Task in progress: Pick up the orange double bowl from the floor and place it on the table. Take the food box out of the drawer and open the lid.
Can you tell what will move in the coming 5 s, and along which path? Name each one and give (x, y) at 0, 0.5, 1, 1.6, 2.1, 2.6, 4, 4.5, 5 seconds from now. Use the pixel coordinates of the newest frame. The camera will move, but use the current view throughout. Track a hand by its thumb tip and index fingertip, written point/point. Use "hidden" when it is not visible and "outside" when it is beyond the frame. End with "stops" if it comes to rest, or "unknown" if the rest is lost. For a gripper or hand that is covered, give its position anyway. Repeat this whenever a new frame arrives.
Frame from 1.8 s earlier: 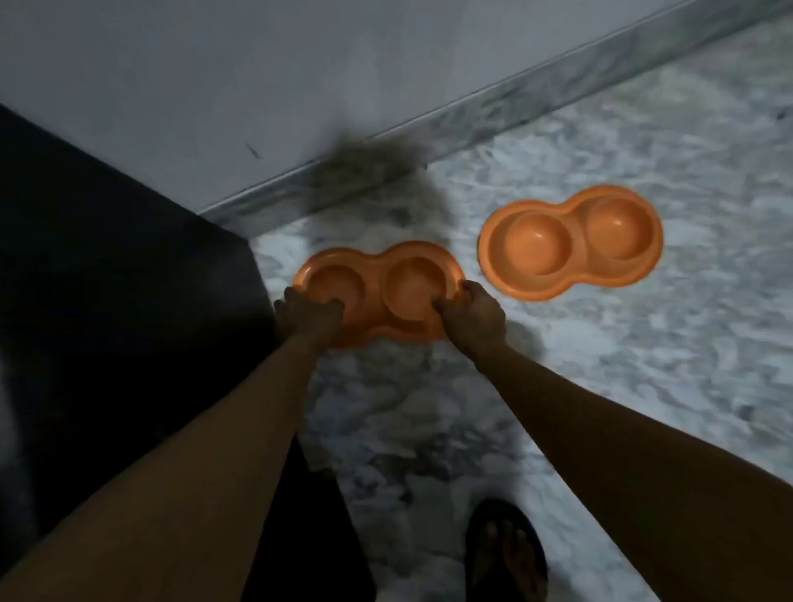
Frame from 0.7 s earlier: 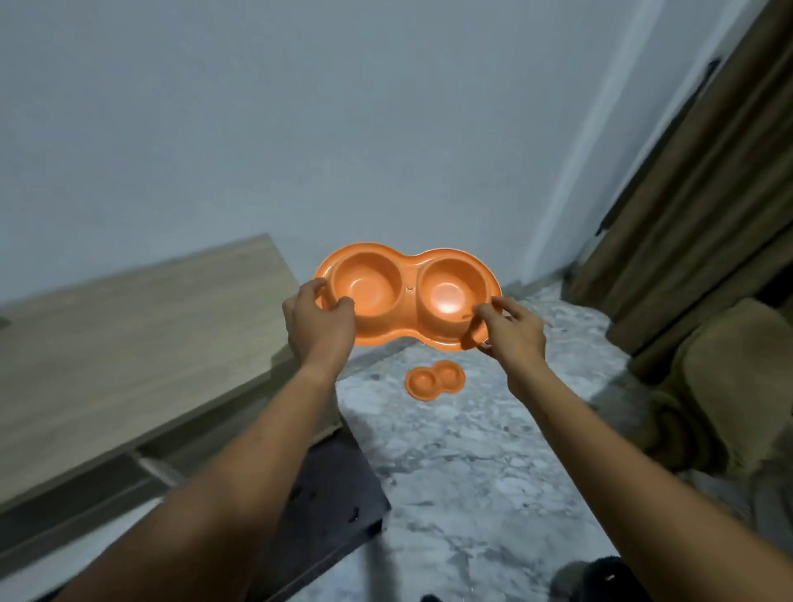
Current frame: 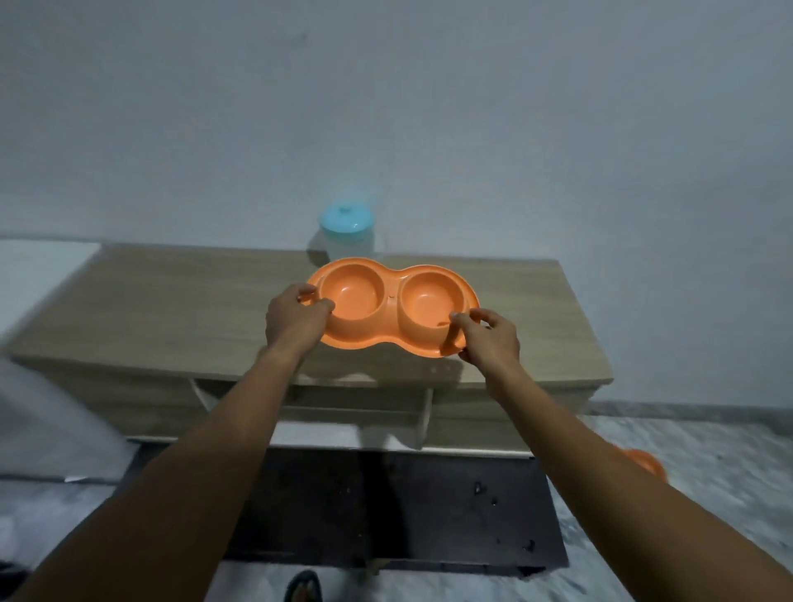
orange double pet bowl: (392, 307) (292, 303) stops
clear plastic food box: hidden hidden hidden (239, 396) (236, 406) (170, 415) (160, 291) (159, 282) (162, 272)
clear lid with blue rim: hidden hidden hidden (249, 394) (248, 400) (193, 395) (180, 286) (178, 282) (181, 275)
left hand: (330, 298)/(316, 286) (245, 297)/(238, 294) (226, 324)/(216, 316) (228, 395)/(223, 397) (225, 401)/(231, 404) (155, 396)/(160, 396) (159, 289)/(165, 290) (195, 271)/(191, 283) (195, 269)/(195, 280)
right hand: (454, 311)/(469, 309) (335, 296)/(354, 300) (316, 320)/(333, 320) (276, 400)/(280, 402) (275, 405)/(273, 403) (239, 401)/(237, 403) (209, 285)/(223, 296) (175, 296)/(176, 308) (183, 289)/(186, 301)

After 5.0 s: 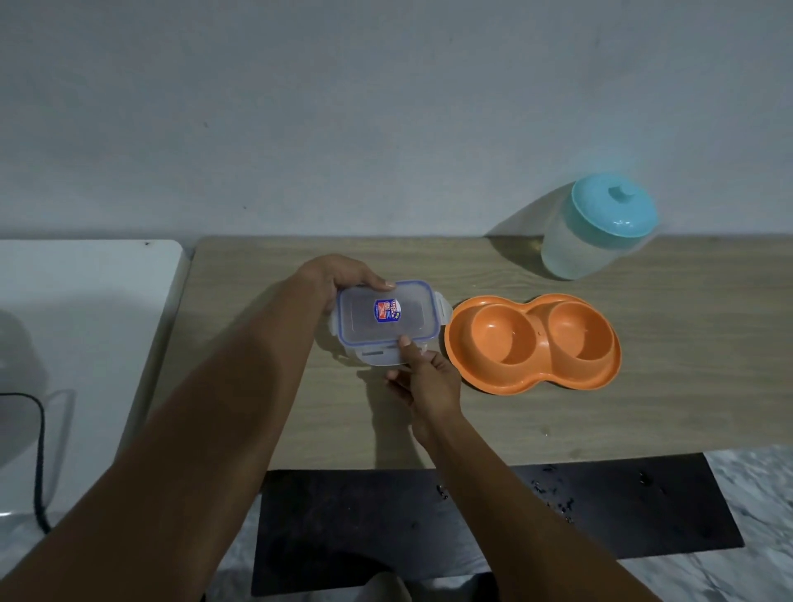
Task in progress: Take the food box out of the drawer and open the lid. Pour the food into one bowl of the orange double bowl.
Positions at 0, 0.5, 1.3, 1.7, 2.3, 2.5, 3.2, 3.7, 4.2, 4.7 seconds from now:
clear plastic food box: (387, 326) (388, 343) (388, 343) (397, 340) (582, 311) (629, 309) (622, 315) (615, 321) stops
clear lid with blue rim: (387, 313) (401, 316) (381, 413) stops
left hand: (393, 297)/(386, 309) (406, 293)/(395, 278) (363, 345)/(349, 329) (357, 332)/(355, 333) (486, 311)/(487, 319) (529, 393)/(498, 329) (526, 386)/(491, 319) (522, 385)/(497, 318) (528, 389)/(494, 320) (533, 393)/(498, 323)
right hand: (401, 339)/(412, 360) (415, 343)/(425, 362) (426, 392)/(436, 389) (446, 347)/(457, 341) (591, 318)/(584, 300) (623, 317)/(632, 283) (596, 326)/(632, 265) (585, 337)/(619, 272) (588, 339)/(622, 273) (592, 336)/(627, 272)

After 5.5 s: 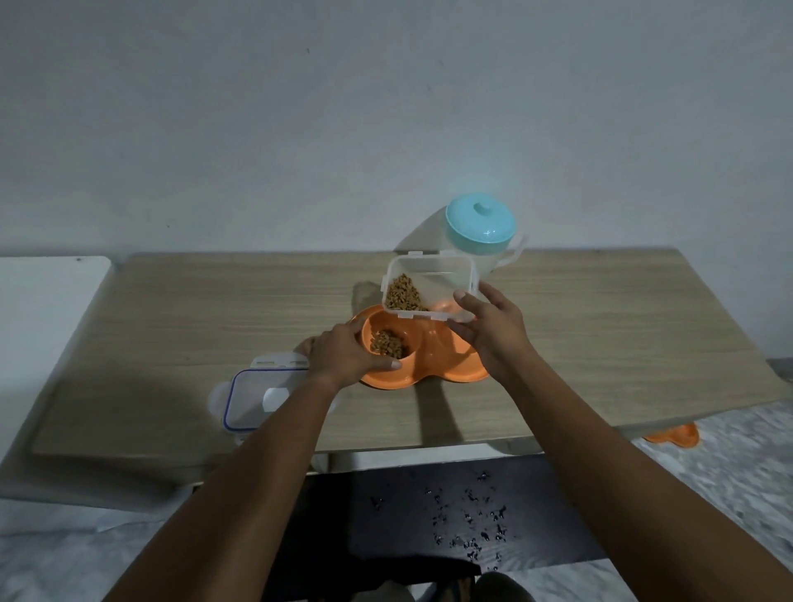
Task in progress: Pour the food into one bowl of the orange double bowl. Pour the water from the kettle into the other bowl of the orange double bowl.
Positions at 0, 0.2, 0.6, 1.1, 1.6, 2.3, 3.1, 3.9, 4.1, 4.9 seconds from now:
clear plastic food box: (429, 285) (425, 288) (422, 289) (424, 296) (429, 293) (359, 269) stops
water pitcher with blue lid: (478, 231) (478, 231) (478, 231) (478, 231) (478, 231) (478, 231) (478, 231) (473, 239) (482, 250) (548, 315)
left hand: (402, 360)/(377, 326) (405, 359)/(380, 324) (406, 360)/(380, 330) (406, 363)/(382, 329) (403, 365)/(380, 318) (398, 353)/(373, 314) (416, 359)/(375, 312) (433, 359)/(397, 306) (433, 360)/(399, 307) (430, 364)/(400, 313)
right hand: (454, 295)/(470, 282) (447, 300)/(471, 267) (436, 315)/(458, 265) (438, 321)/(459, 270) (450, 306)/(476, 273) (386, 256)/(382, 264) (430, 250)/(427, 245) (504, 221)/(503, 243) (511, 231)/(507, 257) (589, 287)/(585, 320)

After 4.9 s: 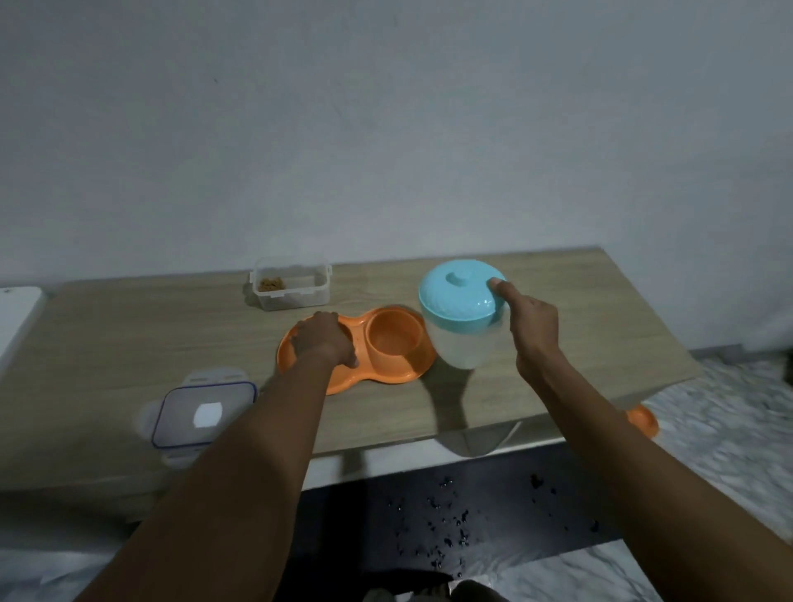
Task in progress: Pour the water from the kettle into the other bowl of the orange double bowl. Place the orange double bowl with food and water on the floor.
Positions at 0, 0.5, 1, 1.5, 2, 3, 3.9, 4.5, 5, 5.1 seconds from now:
water pitcher with blue lid: (463, 312) (461, 334) (459, 336) (465, 333) (467, 333) (468, 330) (474, 321) (416, 242) (380, 245) (380, 244)
right hand: (490, 281)/(494, 313) (481, 302)/(490, 336) (479, 302)/(489, 334) (484, 297)/(495, 330) (486, 298)/(496, 328) (489, 294)/(498, 326) (501, 287)/(506, 321) (439, 219)/(445, 242) (404, 219)/(404, 240) (407, 216)/(410, 238)

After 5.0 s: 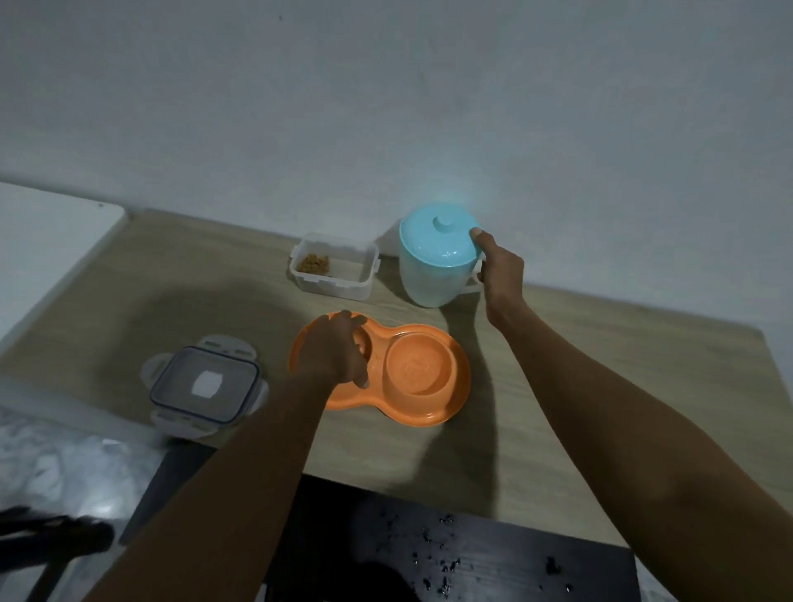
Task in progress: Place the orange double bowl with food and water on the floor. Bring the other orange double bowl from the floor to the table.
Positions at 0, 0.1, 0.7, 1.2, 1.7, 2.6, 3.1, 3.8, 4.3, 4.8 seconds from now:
orange double pet bowl: (378, 369) (378, 369) (380, 368) (417, 367) (734, 502) outside (769, 510) (610, 489) stops
orange double pet bowl: (716, 545) (716, 545) (716, 545) (716, 545) (716, 545) (716, 545) (716, 545) (716, 545) (716, 545) (734, 536)
left hand: (372, 391)/(359, 320) (371, 390)/(358, 318) (309, 353)/(309, 352) (341, 344)/(336, 325) (662, 480)/(624, 437) outside (740, 502)/(731, 493) (591, 492)/(587, 478) (673, 509)/(664, 491) (685, 529)/(673, 514)
right hand: (475, 232)/(471, 255) (478, 229)/(478, 255) (448, 382)/(455, 387) (491, 391)/(513, 390) outside outside outside (642, 501)/(645, 498) (694, 516)/(699, 514) (744, 553)/(750, 554)

